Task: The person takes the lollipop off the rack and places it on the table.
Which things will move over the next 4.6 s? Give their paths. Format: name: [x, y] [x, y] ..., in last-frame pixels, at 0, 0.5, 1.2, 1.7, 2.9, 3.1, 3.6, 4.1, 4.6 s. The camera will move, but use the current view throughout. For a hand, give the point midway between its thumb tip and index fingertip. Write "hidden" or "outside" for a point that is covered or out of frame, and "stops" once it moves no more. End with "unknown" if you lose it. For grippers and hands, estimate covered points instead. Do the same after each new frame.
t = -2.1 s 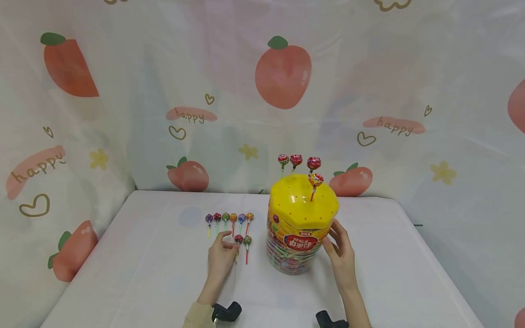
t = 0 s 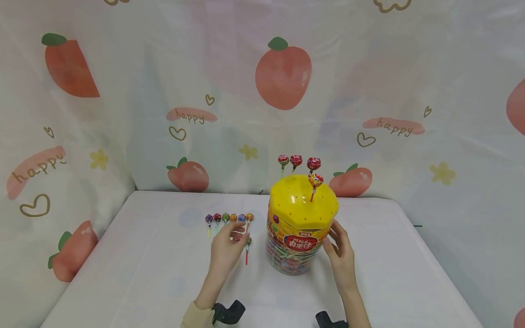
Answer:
orange lollipop with red stick: [316, 182] [316, 182] [316, 182] [316, 182] [317, 182] [318, 180] [311, 174] [291, 192] [269, 209]
left hand: [257, 228] [270, 217] [287, 202] [306, 191] [325, 184] [325, 182] [319, 177] [299, 194] [279, 212]

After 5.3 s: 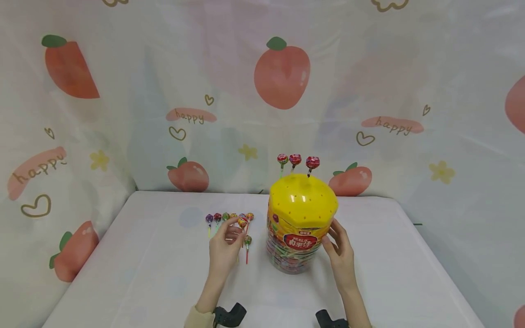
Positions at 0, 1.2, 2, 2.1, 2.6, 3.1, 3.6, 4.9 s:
orange lollipop with red stick: [243, 222] [226, 238] stops
left hand: [252, 225] [234, 239] [235, 240] [235, 240] [235, 240] [229, 238] [234, 227] [279, 192]

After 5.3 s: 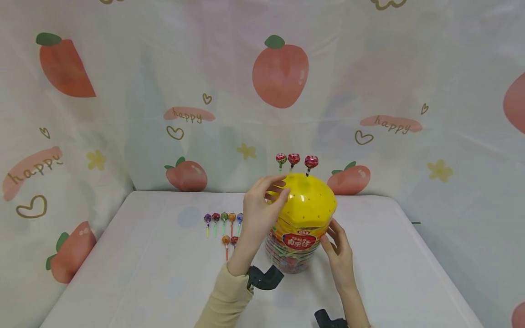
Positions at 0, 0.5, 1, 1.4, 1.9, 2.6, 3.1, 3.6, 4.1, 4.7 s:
red lollipop with yellow stick: [311, 163] [311, 163] [311, 163] [312, 164] [312, 160] [292, 177] [269, 195] [250, 210] [232, 222] [222, 233]
left hand: [297, 183] [313, 171] [318, 167] [317, 167] [317, 164] [298, 181] [277, 199] [258, 214] [241, 227] [231, 237]

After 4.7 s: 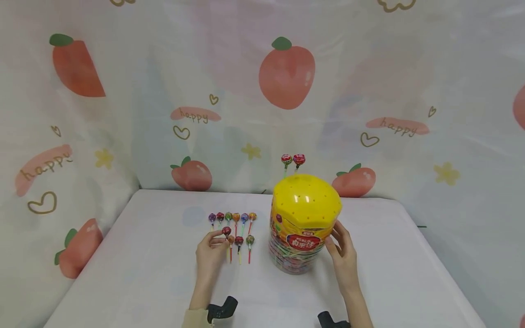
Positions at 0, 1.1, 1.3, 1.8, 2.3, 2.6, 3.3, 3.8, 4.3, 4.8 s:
red lollipop with yellow stick: [226, 232] [221, 238] [221, 239] [218, 240] [222, 240] stops
left hand: [235, 237] [227, 240] [226, 240] [226, 241] [228, 241] [227, 241] [227, 236] [236, 225] [250, 210] [265, 197]

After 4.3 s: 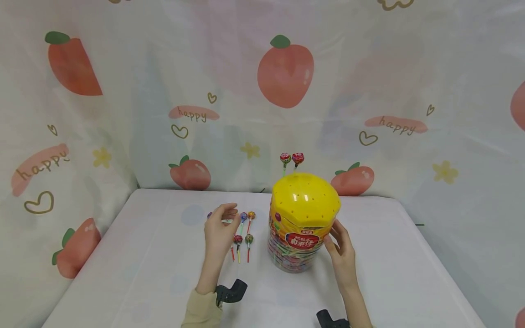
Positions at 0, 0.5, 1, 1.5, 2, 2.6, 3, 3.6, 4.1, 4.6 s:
red lollipop with yellow stick: [298, 159] [298, 159] [298, 159] [298, 159] [298, 160] [297, 156] [288, 155] [264, 174] [243, 195] [226, 210]
left hand: [248, 209] [263, 196] [284, 182] [300, 167] [303, 164] [303, 160] [297, 161] [273, 180] [253, 199] [236, 214]

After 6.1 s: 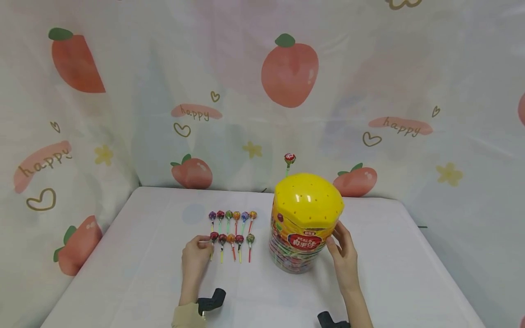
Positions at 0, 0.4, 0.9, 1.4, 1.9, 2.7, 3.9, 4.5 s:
left hand: [221, 242] [219, 241] [218, 241] [216, 237] [222, 231] [241, 211] [282, 172] [294, 165]

